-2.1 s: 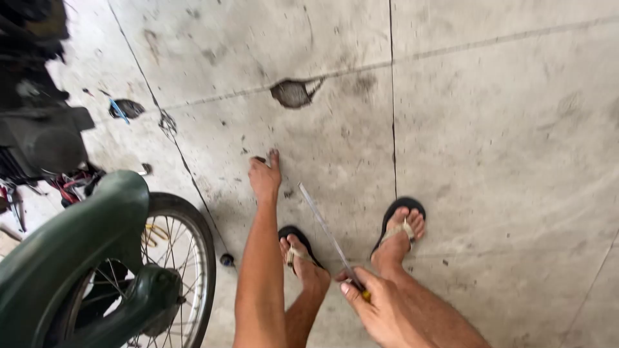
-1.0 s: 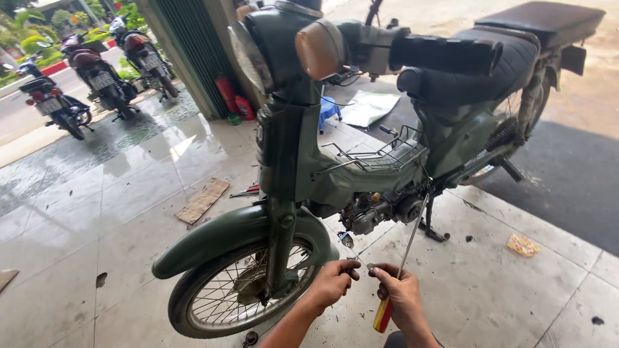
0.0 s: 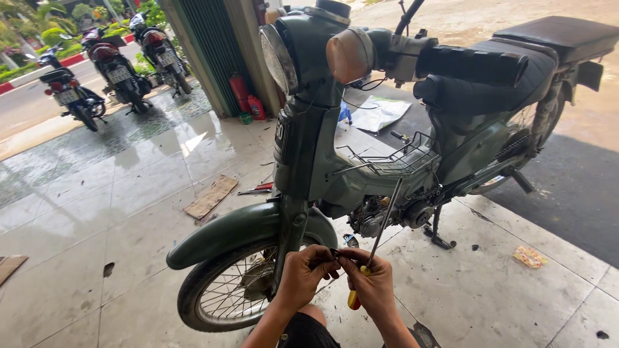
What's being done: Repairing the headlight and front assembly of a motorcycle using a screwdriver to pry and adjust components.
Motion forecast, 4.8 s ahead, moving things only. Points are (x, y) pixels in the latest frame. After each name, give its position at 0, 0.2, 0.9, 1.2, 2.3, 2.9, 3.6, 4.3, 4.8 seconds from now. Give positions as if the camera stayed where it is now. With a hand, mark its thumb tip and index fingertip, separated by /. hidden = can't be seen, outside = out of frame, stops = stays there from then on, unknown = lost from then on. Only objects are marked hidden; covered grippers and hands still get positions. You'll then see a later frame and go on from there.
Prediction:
long screwdriver with yellow and red handle: (374, 247) (354, 228) (364, 258) (363, 257) (349, 247) (439, 304) (432, 292) (437, 302) (463, 307)
small metal screw: (335, 253) (319, 233) (310, 189) (310, 187) hidden hidden hidden hidden hidden
left hand: (337, 266)/(335, 260) (321, 244)/(318, 239) (311, 196)/(309, 180) (315, 195)/(313, 180) (293, 186)/(303, 179) (390, 262)/(388, 257) (374, 282)/(372, 283) (413, 281)/(410, 284) (443, 304)/(442, 304)
right hand: (341, 263)/(339, 254) (323, 243)/(320, 231) (379, 275)/(371, 261) (376, 274)/(368, 259) (364, 274)/(354, 258) (433, 298)/(433, 301) (421, 290)/(422, 291) (427, 301)/(428, 296) (444, 313)/(449, 303)

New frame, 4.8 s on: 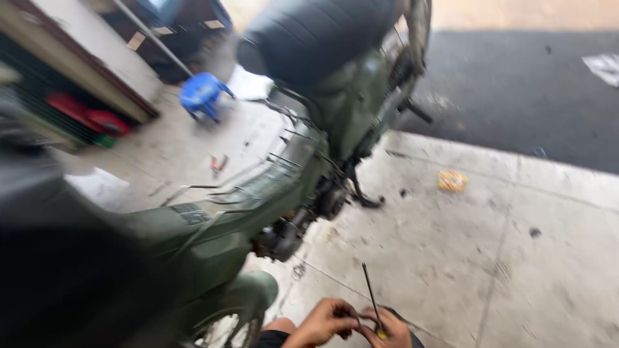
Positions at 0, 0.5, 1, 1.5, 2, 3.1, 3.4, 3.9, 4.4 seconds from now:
long screwdriver with yellow and red handle: (375, 311) (321, 313) (234, 332) (69, 337) outside outside outside outside outside
small metal screw: hidden (293, 323) (225, 346) hidden hidden hidden hidden hidden hidden
left hand: (354, 325)/(354, 322) (291, 329)/(298, 319) outside/(234, 332) outside/(62, 334) outside outside outside outside outside
right hand: (360, 328)/(361, 316) (297, 336)/(294, 328) outside outside/(64, 344) outside outside outside outside outside

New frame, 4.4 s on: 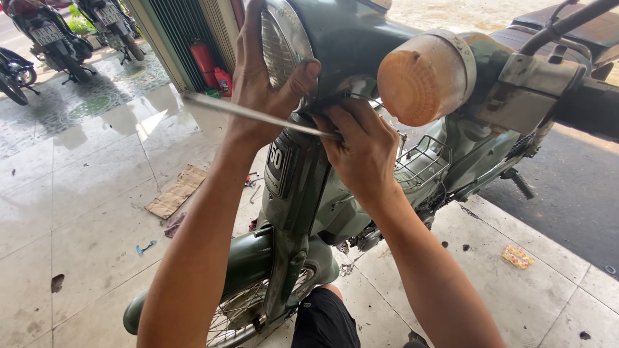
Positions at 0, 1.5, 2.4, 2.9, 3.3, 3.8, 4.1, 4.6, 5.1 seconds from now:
long screwdriver with yellow and red handle: (290, 126) (296, 153) (316, 176) (358, 117) (295, 152) (287, 107) (294, 114) (289, 120) (282, 127)
left hand: (316, 71)/(258, 4) (324, 84)/(261, 1) (318, 121)/(289, 38) (308, 118)/(292, 42) (316, 120)/(297, 48) (327, 117)/(292, 45) (326, 120)/(287, 43) (326, 112)/(274, 41) (326, 119)/(276, 41)
right hand: (323, 118)/(326, 111) (332, 117)/(330, 109) (332, 142)/(342, 144) (349, 136)/(350, 127) (342, 128)/(335, 123) (340, 112)/(321, 105) (335, 107)/(321, 99) (322, 106)/(315, 103) (319, 101)/(305, 98)

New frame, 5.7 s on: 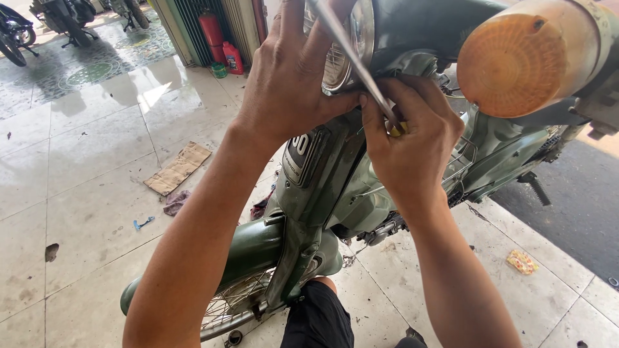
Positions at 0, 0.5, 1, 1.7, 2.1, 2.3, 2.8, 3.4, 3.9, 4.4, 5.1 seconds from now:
long screwdriver with yellow and red handle: (366, 79) (408, 66) (410, 67) (430, 70) (403, 72) (407, 73) (404, 68) (365, 86) (411, 209) (438, 283) (434, 233)
left hand: (370, 87)/outside (363, 93)/outside (367, 98)/outside (358, 92)/outside (350, 92)/outside (352, 91)/outside (355, 95)/outside (368, 98)/(351, 2) (362, 106)/(363, 8) (362, 111)/(364, 12) (359, 112)/(370, 9)
right hand: (370, 101)/(375, 86) (367, 97)/(377, 91) (367, 98)/(377, 92) (366, 102)/(372, 97) (363, 100)/(370, 93) (363, 99)/(370, 97) (363, 106)/(369, 100) (367, 116)/(372, 109) unknown

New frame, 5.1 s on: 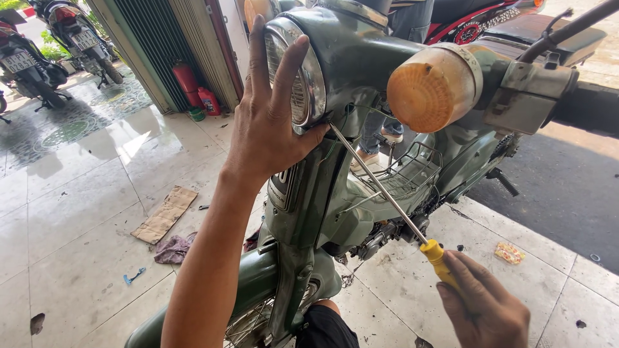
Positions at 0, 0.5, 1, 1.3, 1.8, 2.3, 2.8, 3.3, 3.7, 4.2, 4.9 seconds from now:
long screwdriver with yellow and red handle: (408, 222) (433, 231) (420, 219) (413, 224) (404, 212) (401, 214) (409, 206) (412, 211) (409, 212) (409, 212) (401, 212)
left hand: (320, 128)/(303, 44) (326, 128)/(305, 47) (314, 131)/(312, 50) (317, 132)/(311, 55) (320, 134)/(315, 56) (324, 129)/(306, 61) (329, 127)/(307, 60) (324, 131)/(307, 62) (322, 137)/(308, 63) (330, 137)/(312, 64) (330, 133)/(306, 64)
right hand: (444, 290)/(449, 260) (496, 314)/(475, 261) (450, 281)/(458, 250) (452, 281)/(447, 245) (447, 260)/(436, 236) (443, 263)/(448, 244) (453, 259)/(466, 241) (450, 263)/(463, 244) (452, 268)/(452, 239) (462, 258)/(446, 237) (461, 251)/(439, 237)

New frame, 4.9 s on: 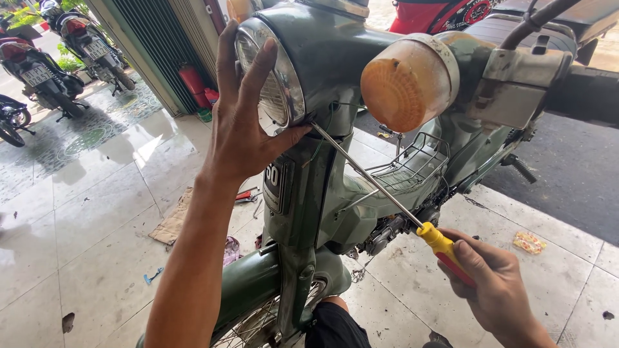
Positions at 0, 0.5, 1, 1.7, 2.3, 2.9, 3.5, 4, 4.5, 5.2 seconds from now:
long screwdriver with yellow and red handle: (399, 205) (401, 202) (399, 203) (431, 278) (414, 319) (381, 343) hidden hidden outside outside
left hand: (315, 124)/(273, 51) (313, 125)/(271, 51) (314, 124)/(274, 54) (269, 103)/(230, 55) (286, 224)/(251, 206) (247, 217)/(218, 209) (210, 235)/(208, 230) unknown
right hand: (463, 247)/(441, 232) (443, 246)/(443, 229) (450, 260)/(447, 234) (467, 326)/(457, 305) (405, 335)/(408, 341) outside unknown

